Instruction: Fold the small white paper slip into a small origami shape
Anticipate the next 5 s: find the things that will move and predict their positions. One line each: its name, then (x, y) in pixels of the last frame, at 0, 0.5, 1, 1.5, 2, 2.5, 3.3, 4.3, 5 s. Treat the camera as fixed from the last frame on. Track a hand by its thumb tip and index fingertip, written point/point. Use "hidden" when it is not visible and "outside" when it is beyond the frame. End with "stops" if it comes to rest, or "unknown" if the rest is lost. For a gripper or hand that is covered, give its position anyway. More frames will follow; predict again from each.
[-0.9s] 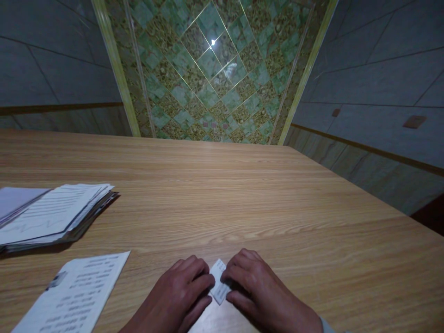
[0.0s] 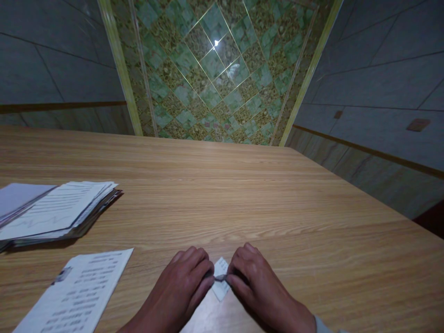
small folded white paper slip: (221, 278) (220, 278) (220, 278) (220, 277) (220, 277) (220, 277) (223, 270) (213, 297) (213, 277)
left hand: (212, 276)/(212, 279) (211, 270)/(211, 276) (210, 270)/(209, 276) (210, 268)/(215, 271) (213, 271)/(218, 275) (203, 279)/(224, 269) (219, 271)/(218, 264) (208, 281)/(215, 291) (206, 287)/(203, 298)
right hand: (229, 277)/(229, 283) (229, 268)/(229, 276) (227, 268)/(228, 270) (227, 265)/(231, 265) (225, 275)/(221, 271) (220, 274)/(220, 274) (224, 272)/(229, 281) (219, 284)/(224, 293) (221, 285)/(222, 289)

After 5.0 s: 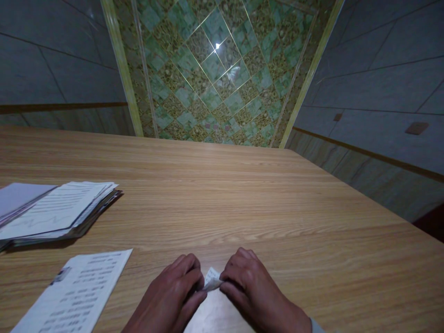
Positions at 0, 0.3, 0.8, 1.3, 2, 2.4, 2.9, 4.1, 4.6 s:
left hand: (204, 289)/(201, 300) (203, 284)/(201, 297) (201, 286)/(200, 290) (208, 286)/(213, 287) (207, 283)/(212, 290) (215, 284)/(213, 294) (208, 270)/(210, 282) (216, 278)/(214, 276) (220, 282)/(212, 277)
right hand: (220, 287)/(221, 291) (220, 280)/(220, 285) (222, 283)/(221, 280) (225, 279)/(224, 280) (214, 283)/(215, 286) (215, 282)/(218, 290) (220, 277)/(220, 285) (215, 290)/(212, 275) (219, 288)/(215, 275)

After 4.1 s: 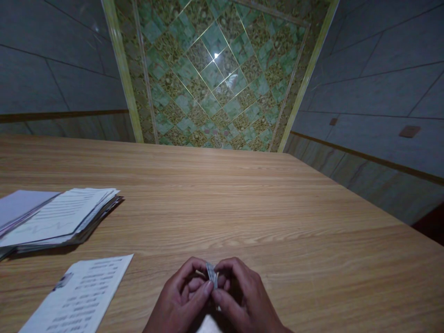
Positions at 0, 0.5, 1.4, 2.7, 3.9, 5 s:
small folded white paper slip: (212, 276) (214, 285) (213, 278) (220, 292) (218, 291) (218, 298)
left hand: (215, 281)/(214, 279) (219, 285)/(211, 280) (210, 273)/(209, 277) (226, 298)/(221, 312) (226, 297)/(220, 312) (217, 286)/(219, 302)
right hand: (215, 293)/(212, 279) (219, 291)/(215, 278) (219, 285)/(211, 290) (223, 274)/(228, 292) (215, 284)/(217, 290) (220, 284)/(223, 293)

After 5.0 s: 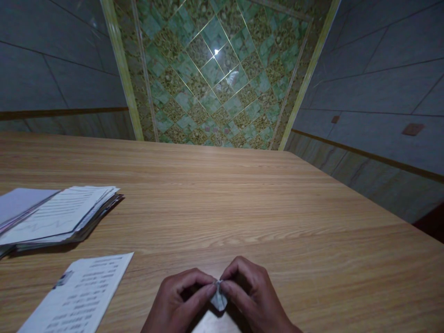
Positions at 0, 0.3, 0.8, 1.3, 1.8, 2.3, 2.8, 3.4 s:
small folded white paper slip: (219, 296) (217, 269) (222, 291) (224, 291) (217, 285) (217, 279) (216, 277) (213, 265)
left hand: (218, 284)/(220, 301) (201, 260)/(204, 265) (206, 275)/(207, 282) (206, 276)/(208, 286) (218, 285)/(208, 281) (215, 275)/(208, 280) (212, 270)/(209, 282) (209, 262)/(212, 270)
right hand: (221, 283)/(224, 291) (238, 261)/(237, 266) (220, 311)/(215, 285) (223, 303)/(220, 289) (225, 285)/(224, 290) (221, 281)/(226, 280) (222, 282)/(225, 283) (229, 269)/(222, 277)

